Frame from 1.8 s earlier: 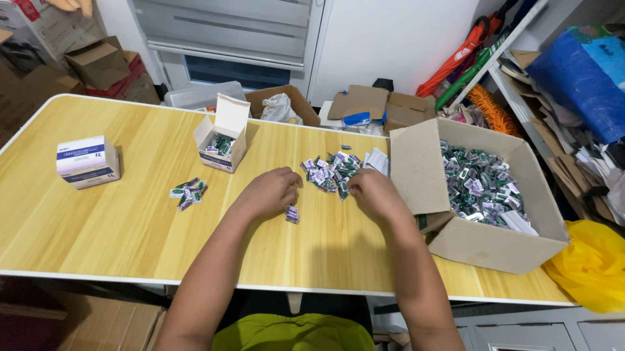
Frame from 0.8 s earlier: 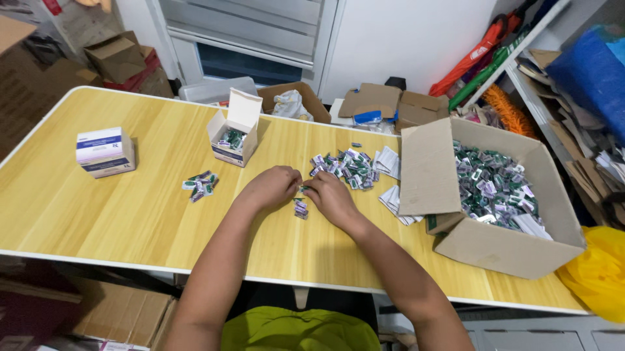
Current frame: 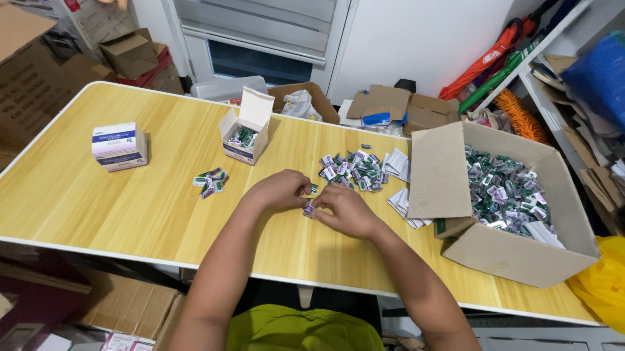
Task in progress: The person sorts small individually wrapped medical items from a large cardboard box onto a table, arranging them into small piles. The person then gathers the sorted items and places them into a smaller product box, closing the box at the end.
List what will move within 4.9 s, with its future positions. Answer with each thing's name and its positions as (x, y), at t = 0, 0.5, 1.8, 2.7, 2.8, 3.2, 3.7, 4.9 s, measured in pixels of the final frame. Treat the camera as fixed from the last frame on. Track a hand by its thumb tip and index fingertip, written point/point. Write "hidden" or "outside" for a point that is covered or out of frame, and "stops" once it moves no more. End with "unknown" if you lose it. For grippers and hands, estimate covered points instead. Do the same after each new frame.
left hand: (303, 205)/(302, 195) (305, 208)/(301, 199) (306, 185)/(303, 179) stops
right hand: (314, 216)/(317, 210) (328, 206)/(331, 200) (356, 181)/(354, 174) (345, 198)/(345, 197) (349, 203)/(347, 200) (348, 200)/(344, 194) (345, 200)/(338, 196) (350, 206)/(353, 198)

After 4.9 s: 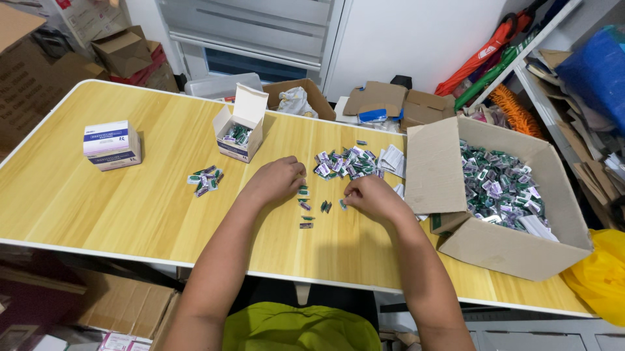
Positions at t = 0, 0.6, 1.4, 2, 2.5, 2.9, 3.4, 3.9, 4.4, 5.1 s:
bunch of green and purple packets: (309, 208) (309, 208) (308, 211) (318, 208) (314, 210) (322, 207) (267, 177) (265, 172) (259, 181) (259, 181)
bunch of green and purple packets: hidden hidden hidden hidden hidden hidden hidden hidden (356, 200) (343, 210)
left hand: (303, 181)/(299, 177) (299, 180)/(299, 173) (302, 229)/(303, 215) (325, 208)/(315, 205) (306, 179)/(304, 176) (339, 225)/(336, 200) (281, 180)/(279, 174) (293, 173)/(283, 161) (329, 195)/(332, 165) (335, 221)/(336, 198)
right hand: (347, 203)/(350, 195) (348, 201)/(345, 198) (350, 201)/(346, 198) (351, 202)/(346, 198) (350, 196)/(348, 193) (351, 193)/(348, 192) (349, 194)/(347, 192) (360, 189)/(358, 187) (369, 185)/(365, 181) (361, 190)/(359, 188)

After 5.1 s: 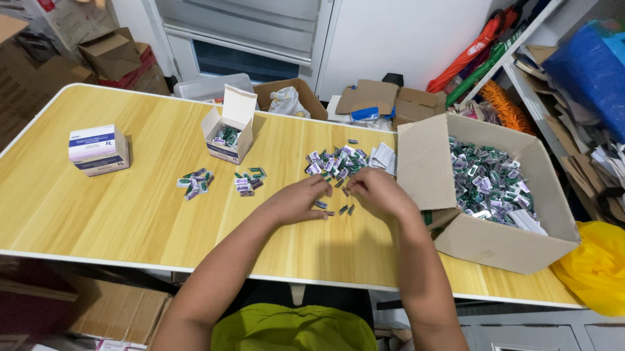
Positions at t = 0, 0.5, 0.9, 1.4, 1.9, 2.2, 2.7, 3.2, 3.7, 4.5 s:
bunch of green and purple packets: (334, 208) (322, 206) (326, 214) (326, 214) (328, 211) (330, 212) (322, 210) (310, 213) stops
left hand: (326, 219)/(327, 196) (306, 202)/(310, 197) (306, 201)/(310, 197) (305, 202)/(310, 198) (306, 204)/(310, 196) (306, 204)/(310, 198) (303, 205)/(312, 193) (304, 205)/(310, 196) (307, 206)/(313, 199) (306, 189)/(312, 184)
right hand: (351, 187)/(349, 186) (332, 213)/(335, 212) (359, 185)/(358, 181) (341, 198)/(336, 193) (333, 201)/(332, 194) (342, 210)/(342, 203) (336, 219)/(327, 210) (319, 221)/(316, 211) (340, 201)/(336, 199) (335, 189)/(332, 187)

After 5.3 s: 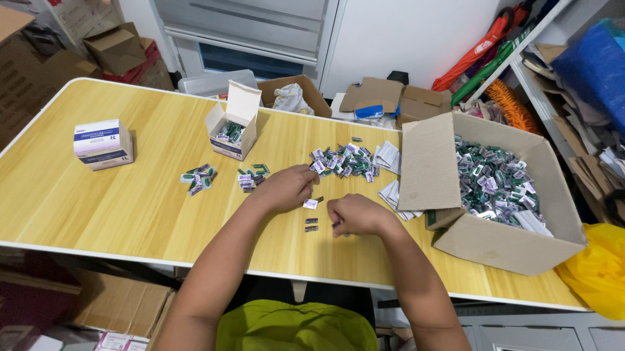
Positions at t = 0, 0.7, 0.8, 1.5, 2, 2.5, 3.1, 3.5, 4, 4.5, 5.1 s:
left hand: (309, 188)/(314, 183) (310, 199)/(312, 196) (310, 198)/(312, 195) (308, 199)/(310, 194) (308, 200)/(310, 194) (311, 201)/(310, 195) (311, 202)/(308, 197) (308, 200)/(306, 191) (304, 196)/(305, 189) stops
right hand: (335, 236)/(340, 221) (346, 214)/(346, 197) (336, 209)/(343, 199) (332, 217)/(325, 204) (332, 220)/(328, 208) (350, 191)/(350, 184) (352, 208)/(351, 200) (348, 201)/(351, 197) (321, 195)/(318, 186) (322, 206)/(319, 202) (347, 223)/(342, 202)

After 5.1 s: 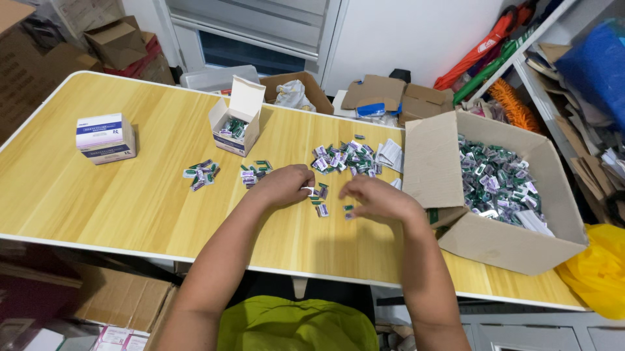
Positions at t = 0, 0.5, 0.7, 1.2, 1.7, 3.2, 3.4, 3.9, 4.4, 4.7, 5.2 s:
bunch of green and purple packets: (319, 200) (320, 200) (317, 202) (322, 202) (322, 206) (203, 210) (150, 190) (154, 182) (151, 189) stops
left hand: (306, 193)/(307, 187) (306, 192)/(308, 186) (307, 193)/(308, 186) (306, 193)/(307, 186) (307, 193)/(307, 186) (219, 209)/(218, 207) (171, 180)/(168, 179) (160, 164)/(159, 167) (304, 156)/(302, 146) (338, 178)/(337, 144) (336, 181)/(338, 149)
right hand: (351, 220)/(345, 200) (335, 211)/(328, 201) (324, 217)/(321, 213) (320, 194)/(318, 183) (324, 209)/(324, 205) (355, 182)/(355, 180) (352, 185)/(352, 182) (350, 187)/(350, 183) (374, 161)/(371, 158) (380, 165)/(375, 161) (375, 172)/(369, 170)

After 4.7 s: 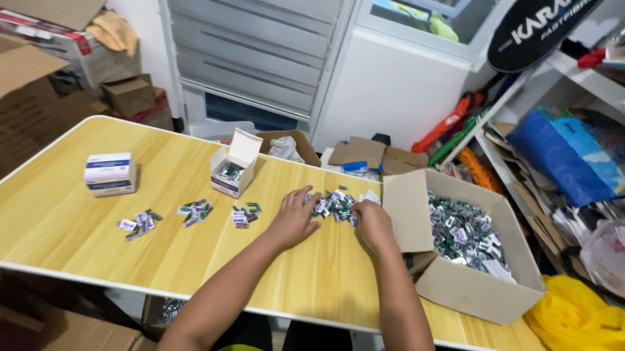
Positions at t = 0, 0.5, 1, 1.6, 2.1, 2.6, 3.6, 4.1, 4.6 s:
few green and purple packets: hidden (332, 235) (335, 235) (326, 254) (321, 250) (318, 245) (314, 253) stops
left hand: (318, 224)/(318, 193) (316, 226)/(318, 197) (314, 228)/(318, 202) (327, 257)/(327, 232) (317, 261)/(324, 252) (301, 246)/(307, 240) (318, 230)/(316, 227) stops
right hand: (357, 214)/(353, 210) (352, 220)/(347, 218) (346, 230)/(346, 229) (357, 215)/(354, 211) (342, 224)/(341, 216) (332, 253)/(330, 245) (361, 220)/(354, 212) (369, 220)/(370, 215) (371, 228)/(364, 222)

